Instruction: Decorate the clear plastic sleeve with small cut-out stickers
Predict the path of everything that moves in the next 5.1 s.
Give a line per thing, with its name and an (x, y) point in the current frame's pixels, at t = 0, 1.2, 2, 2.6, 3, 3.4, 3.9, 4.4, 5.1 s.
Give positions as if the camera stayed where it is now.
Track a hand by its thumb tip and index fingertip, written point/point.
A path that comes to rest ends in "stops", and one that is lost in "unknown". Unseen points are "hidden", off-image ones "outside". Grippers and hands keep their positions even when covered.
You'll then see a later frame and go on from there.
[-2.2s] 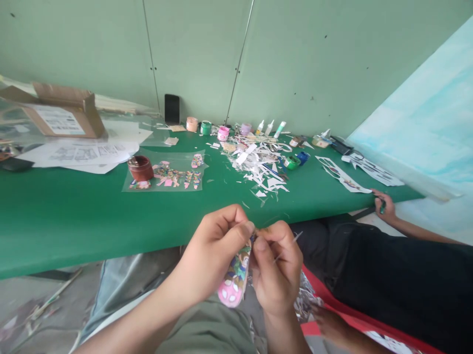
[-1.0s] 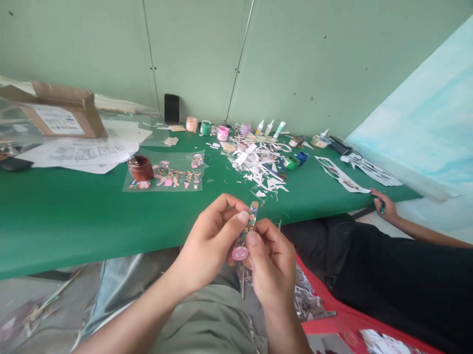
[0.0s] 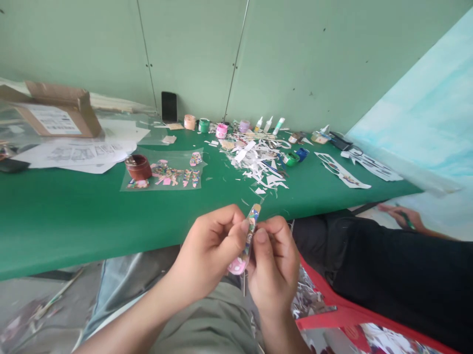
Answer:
left hand: (254, 219)/(238, 248) (251, 224)/(240, 252) (250, 223)/(238, 250) (253, 222)/(240, 247) (250, 225)/(238, 249) (246, 223)/(235, 246) (249, 221)/(239, 245) (244, 215)/(234, 239) (248, 221)/(237, 242)
right hand: (259, 229)/(252, 241) (261, 231)/(254, 244) (254, 240)/(248, 252) (262, 234)/(252, 245) (257, 238)/(250, 249) (252, 239)/(247, 252) stops

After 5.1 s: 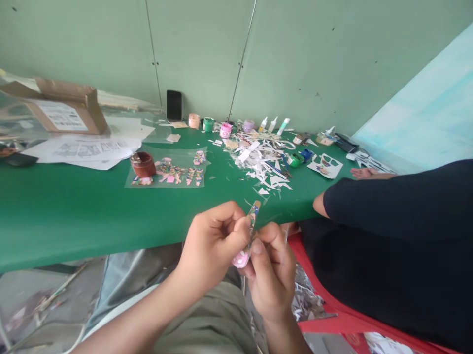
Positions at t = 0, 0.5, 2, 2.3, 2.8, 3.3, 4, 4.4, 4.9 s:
holographic tapered cut-out with pink end: (249, 234) (245, 229) (262, 233) (259, 228) (259, 226) (259, 227) (255, 219) (242, 206) (248, 213)
thin metal cutting tool with dark handle: (245, 282) (245, 281) (255, 279) (256, 279) (255, 277) (255, 279) (255, 279) (256, 277) (256, 273)
left hand: (252, 220)/(240, 241) (248, 214)/(236, 236) (262, 219)/(251, 241) (260, 212)/(249, 235) (258, 213)/(247, 233) (259, 213)/(249, 235) (256, 206)/(247, 226) (244, 194)/(237, 213) (247, 201)/(241, 222)
right hand: (254, 240)/(250, 255) (250, 244)/(250, 258) (268, 241)/(265, 257) (262, 247)/(259, 260) (265, 236)/(260, 246) (266, 239)/(261, 254) (262, 238)/(258, 253) (268, 238)/(257, 244) (261, 228)/(257, 237)

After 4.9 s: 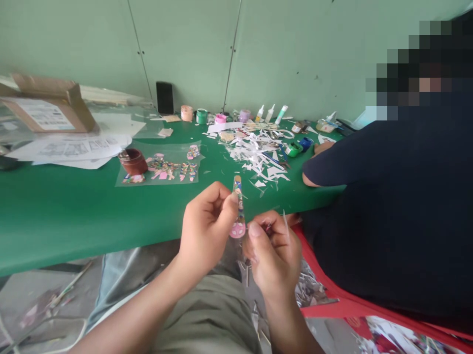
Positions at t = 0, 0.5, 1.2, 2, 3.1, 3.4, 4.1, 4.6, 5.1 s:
holographic tapered cut-out with pink end: (238, 207) (252, 208) (214, 189) (231, 203) (237, 213) (244, 219) (227, 204) (207, 172) (178, 173)
thin metal cutting tool with dark handle: (247, 269) (248, 270) (248, 269) (248, 268) (252, 269) (250, 270) (256, 204) (231, 169) (195, 162)
large clear plastic sleeve with stickers: (159, 164) (159, 164) (159, 164) (159, 164) (159, 164) (159, 164) (159, 164) (157, 159) (154, 152)
left hand: (237, 196)/(230, 218) (262, 225)/(249, 250) (222, 195)/(229, 215) (255, 219)/(246, 238) (261, 233)/(259, 251) (269, 246)/(258, 261) (198, 193)/(195, 174) (162, 148)/(163, 156) (157, 140)/(154, 154)
right hand: (252, 223)/(249, 232) (262, 221)/(258, 233) (287, 204)/(284, 210) (256, 233)/(240, 209) (257, 244)/(246, 215) (272, 224)/(260, 205) (233, 198)/(234, 197) (214, 170)/(215, 169) (181, 165)/(185, 163)

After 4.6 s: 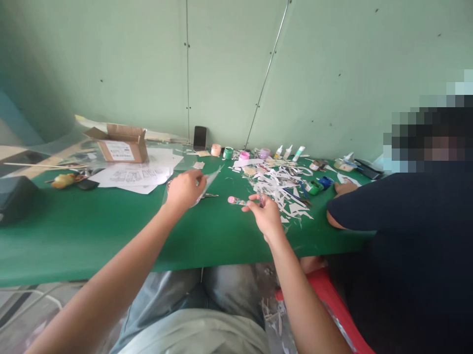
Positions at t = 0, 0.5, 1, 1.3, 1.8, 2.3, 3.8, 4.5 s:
holographic tapered cut-out with pink end: (239, 202) (210, 199) (206, 195) hidden hidden hidden hidden hidden
thin metal cutting tool with dark handle: (262, 202) (226, 190) (239, 192) (249, 193) (279, 211) (232, 183) (218, 183) (217, 182)
large clear plastic sleeve with stickers: (198, 187) (199, 181) (195, 176) (192, 186) (198, 194) (194, 197) stops
left hand: (204, 179)/(203, 184) (204, 173)/(199, 183) (196, 161)/(192, 173) (226, 179)/(222, 182) (221, 202)/(225, 195) (215, 196)/(217, 183) (214, 178)/(211, 174) (215, 178)/(212, 174)
right hand: (246, 201)/(246, 199) (214, 192)/(217, 191) (211, 188)/(213, 185) (244, 194)/(242, 192) (272, 212)/(264, 211) (231, 187)/(230, 189) (212, 188)/(217, 183) (212, 190)/(217, 185)

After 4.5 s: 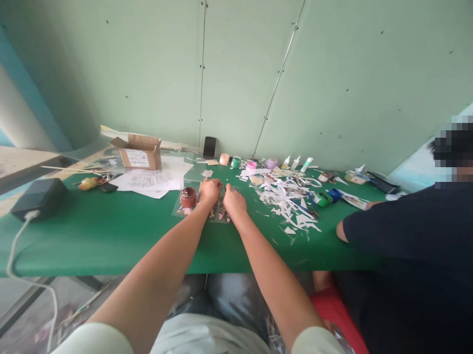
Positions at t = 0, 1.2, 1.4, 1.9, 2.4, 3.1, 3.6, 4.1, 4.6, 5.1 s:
thin metal cutting tool with dark handle: (225, 190) (228, 193) (228, 193) (229, 193) (229, 195) (233, 196) (236, 196) (240, 193) (243, 190) (249, 186)
small clear plastic piece with sticker: hidden hidden hidden hidden hidden hidden (235, 198) (235, 198) (237, 192) (236, 182)

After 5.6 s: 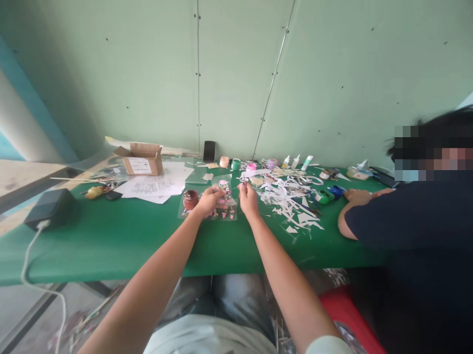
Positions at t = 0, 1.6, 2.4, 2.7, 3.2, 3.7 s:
right hand: (239, 185)/(235, 188) (242, 191)/(247, 188) (237, 195)/(241, 192) (240, 192)/(244, 188) (235, 188)/(237, 185) (227, 193)/(229, 188)

